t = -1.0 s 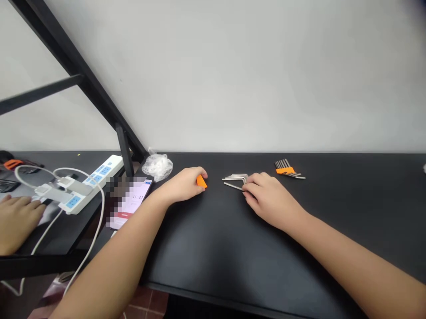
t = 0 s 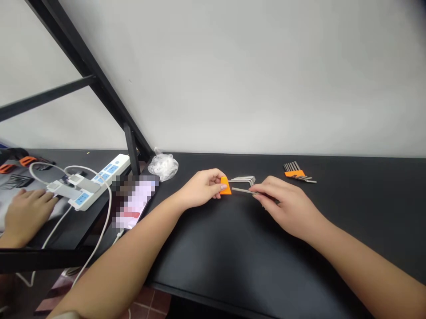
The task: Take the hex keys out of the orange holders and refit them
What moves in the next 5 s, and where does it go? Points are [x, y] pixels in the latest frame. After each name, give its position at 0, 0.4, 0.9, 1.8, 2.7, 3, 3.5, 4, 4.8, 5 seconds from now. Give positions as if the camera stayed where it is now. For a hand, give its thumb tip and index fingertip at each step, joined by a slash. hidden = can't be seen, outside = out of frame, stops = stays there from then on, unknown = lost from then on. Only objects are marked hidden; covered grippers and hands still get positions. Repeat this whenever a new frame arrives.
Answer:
orange hex key holder: [226, 186] [230, 187] [229, 182] [229, 186] [228, 182] [235, 189] [236, 191] [228, 188] stops
largest silver hex key: [245, 191] [247, 191] [247, 192] [247, 190] [247, 192] [246, 197] [237, 200] [232, 195] stops
large silver hex key: [242, 181] [242, 181] [242, 181] [242, 181] [242, 181] [242, 181] [243, 181] [243, 182] [247, 193] [248, 187]
left hand: [228, 188]/[227, 186] [235, 187]/[230, 187] [232, 181]/[229, 180] [234, 186]/[232, 182] [234, 184]/[235, 172] [240, 192]/[243, 181] [241, 203]/[248, 181] [231, 197]/[237, 182] [231, 197]/[234, 183] [231, 197]/[235, 187]
right hand: [260, 194]/[250, 193] [259, 195]/[250, 194] [259, 195]/[250, 195] [260, 194]/[252, 193] [259, 196]/[251, 197] [253, 199]/[245, 199] [252, 201]/[245, 203] [256, 193]/[250, 188] [257, 191]/[259, 192] [260, 187]/[263, 190]

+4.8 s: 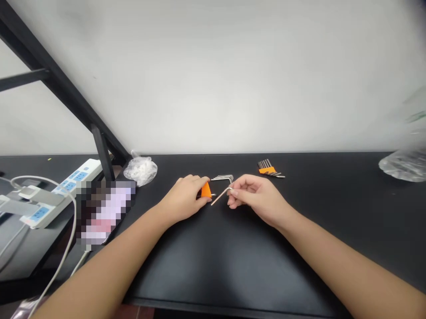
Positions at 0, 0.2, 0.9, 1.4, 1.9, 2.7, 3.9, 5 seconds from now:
orange hex key holder: [206, 191] [206, 190] [209, 189] [210, 196] [209, 192] [209, 193] [216, 195] [204, 186]
large silver hex key: [222, 194] [222, 188] [225, 184] [212, 199] [215, 195] [216, 195] hidden [209, 189]
medium silver hex key: [222, 179] [222, 179] [222, 179] [222, 179] [222, 179] [229, 192] [221, 196] [208, 185]
small silver hex key: hidden hidden hidden [224, 177] [224, 177] [224, 177] [224, 177] [231, 188]
left hand: [210, 198]/[212, 184] [209, 198]/[214, 188] [213, 199]/[215, 184] [216, 208]/[223, 190] [214, 201]/[217, 186] [213, 202]/[219, 189] [222, 206]/[224, 189] [208, 194]/[210, 180]
right hand: [231, 190]/[234, 192] [234, 187]/[237, 190] [239, 183]/[243, 187] [225, 202]/[226, 208] [227, 197]/[223, 181] [239, 194]/[239, 197] [225, 201]/[222, 197] [242, 193]/[242, 195]

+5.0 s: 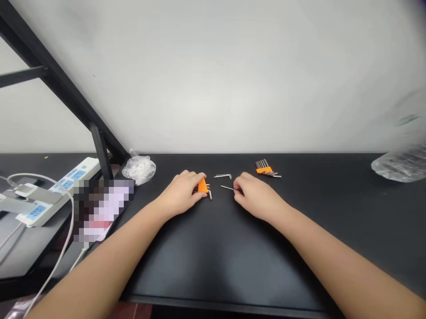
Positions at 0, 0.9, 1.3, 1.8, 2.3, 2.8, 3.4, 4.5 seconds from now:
orange hex key holder: [202, 186] [208, 194] [210, 195] [209, 194] [211, 196] stops
largest silver hex key: [208, 192] [212, 201] [215, 202] [213, 201] [215, 204] stops
large silver hex key: [207, 189] [212, 198] [214, 198] [213, 197] [214, 201] stops
medium silver hex key: [206, 185] [211, 194] [214, 195] [213, 195] [214, 197] stops
small silver hex key: [228, 188] [220, 192] [221, 192] [220, 191] [220, 194] [216, 194] stops
thin silver hex key: [222, 176] [222, 176] [222, 176] [222, 176] [222, 176] [222, 177] [234, 194] [223, 193]
left hand: [206, 194]/[209, 180] [208, 203]/[219, 186] [211, 205]/[221, 188] [210, 204]/[219, 185] [211, 206]/[221, 188] stops
right hand: [239, 193]/[239, 195] [231, 193]/[224, 196] [231, 194]/[224, 197] [233, 192]/[225, 194] [232, 196]/[223, 197] [232, 188]/[227, 177] [246, 196]/[244, 199] [234, 194]/[229, 200]

